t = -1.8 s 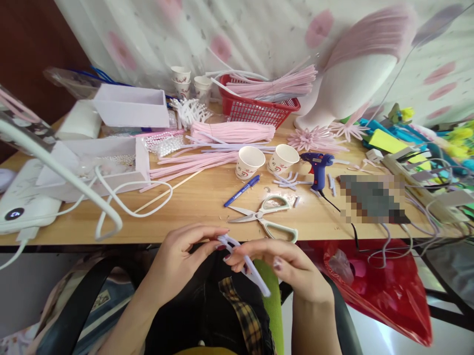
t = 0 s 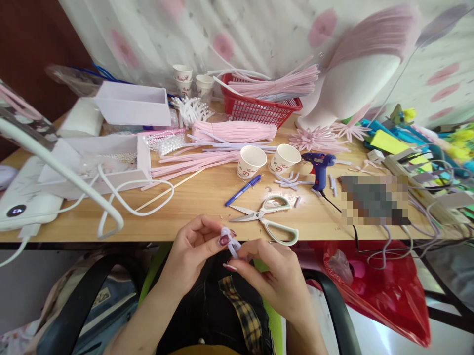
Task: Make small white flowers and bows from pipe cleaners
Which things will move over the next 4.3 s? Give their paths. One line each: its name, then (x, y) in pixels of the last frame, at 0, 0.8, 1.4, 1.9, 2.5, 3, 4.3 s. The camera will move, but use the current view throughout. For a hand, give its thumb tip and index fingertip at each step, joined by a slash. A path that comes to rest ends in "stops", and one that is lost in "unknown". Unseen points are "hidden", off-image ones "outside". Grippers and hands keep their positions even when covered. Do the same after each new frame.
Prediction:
pale lavender-white pipe cleaner: (230, 242) (230, 240) (229, 237) (232, 235) (231, 237) (228, 238) (238, 236)
right hand: (229, 258)/(239, 263) (230, 255)/(229, 259) (233, 250)/(229, 255) (229, 253)/(236, 258) (234, 254)/(239, 266) (233, 252)/(231, 262) (246, 249)/(237, 252)

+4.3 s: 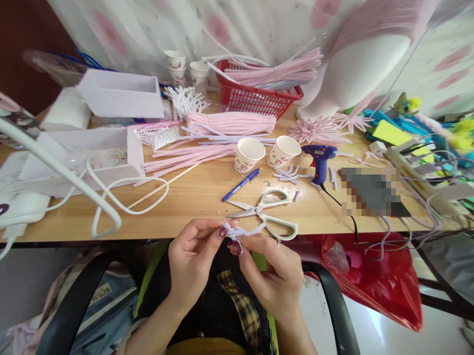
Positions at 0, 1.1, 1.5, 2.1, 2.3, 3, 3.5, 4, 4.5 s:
pale lavender-white pipe cleaner: (235, 233) (236, 231) (239, 235) (239, 242) (238, 239) (241, 240) (243, 239) (233, 231) (234, 229)
left hand: (226, 227)/(220, 228) (226, 229)/(223, 228) (234, 237)/(225, 236) (224, 248)/(226, 249) (224, 250)/(231, 235) (223, 250)/(244, 245) (226, 253)/(240, 249) (219, 233)/(224, 232) (229, 237)/(231, 233)
right hand: (243, 246)/(234, 250) (241, 242)/(234, 248) (244, 249)/(238, 252) (246, 255)/(237, 260) (244, 254)/(236, 257) (243, 256)/(238, 261) (244, 254)/(239, 260) (243, 249)/(225, 244) (238, 242)/(228, 247)

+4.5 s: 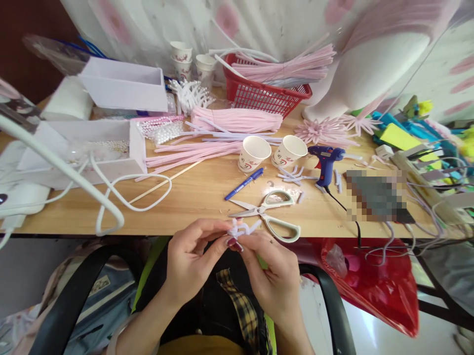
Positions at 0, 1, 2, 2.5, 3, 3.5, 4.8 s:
pale lavender-white pipe cleaner: (238, 230) (237, 253) (244, 253) (241, 262) (239, 265) (241, 244) (229, 244)
left hand: (232, 237)/(235, 234) (240, 237)/(234, 235) (242, 253)/(243, 239) (245, 260)/(238, 251) (245, 269)/(234, 259) (243, 252)/(231, 250) (227, 228)/(226, 247)
right hand: (241, 243)/(231, 248) (252, 230)/(253, 249) (248, 223)/(250, 249) (245, 228)/(249, 254) (267, 217)/(263, 242) (252, 233)/(250, 256) (247, 234)/(253, 262)

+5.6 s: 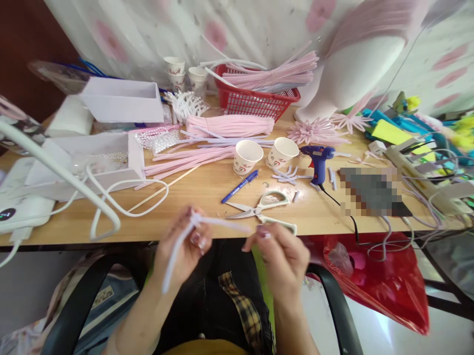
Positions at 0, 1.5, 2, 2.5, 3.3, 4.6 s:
pale lavender-white pipe cleaner: (195, 220) (214, 186) (270, 105) (316, 23) (295, 25) (302, 31)
white-handled scissors: (257, 210) (277, 202) (311, 167) stops
left hand: (196, 213)/(195, 225) (215, 179)/(211, 196) (299, 66)/(253, 128) outside/(286, 66) outside/(285, 37) (289, 31)/(295, 17)
right hand: (262, 227)/(253, 254) (284, 199)/(287, 199) unknown

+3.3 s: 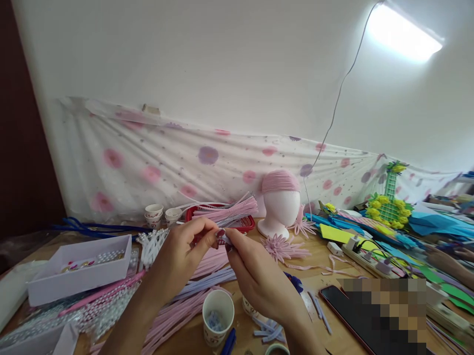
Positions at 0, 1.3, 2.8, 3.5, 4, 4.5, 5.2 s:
pale lavender-white pipe cleaner: (224, 239) (228, 245) (226, 233) (225, 235) (226, 236) (227, 234) (232, 232)
left hand: (220, 230)/(221, 241) (220, 244)/(221, 241) (225, 222)/(212, 226) (225, 234)/(223, 236) (225, 238)/(234, 231) (218, 236)/(224, 229) (219, 235)/(227, 225)
right hand: (227, 248)/(220, 255) (239, 248)/(228, 232) (246, 244)/(244, 264) (238, 239)/(224, 242) (231, 243)/(229, 259) (226, 244)/(221, 251) (235, 232)/(230, 254)

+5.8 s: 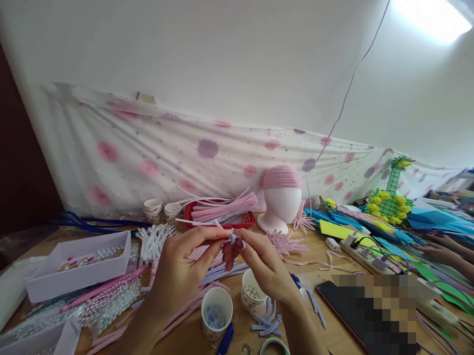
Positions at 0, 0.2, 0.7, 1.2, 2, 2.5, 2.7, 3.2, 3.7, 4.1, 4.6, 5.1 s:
pale lavender-white pipe cleaner: (233, 238) (232, 237) (233, 235) (229, 231) (224, 240) (227, 227) (226, 232) (227, 236) (239, 247) (227, 243) (232, 253) (228, 247)
left hand: (220, 240)/(230, 238) (220, 240)/(230, 234) (220, 241)/(232, 237) (221, 238)/(226, 234) (222, 247)/(207, 258) (226, 238)/(227, 242) (222, 242)/(227, 248) (227, 240)/(229, 257) (234, 242)/(236, 260) (221, 239)/(221, 257) (230, 244)/(225, 264) (226, 248)/(224, 266)
right hand: (235, 238)/(226, 265) (234, 239)/(222, 258) (235, 239)/(224, 257) (234, 233)/(236, 254) (238, 250)/(221, 245) (238, 242)/(224, 236) (239, 243)/(235, 263) (237, 241)/(250, 266) unknown

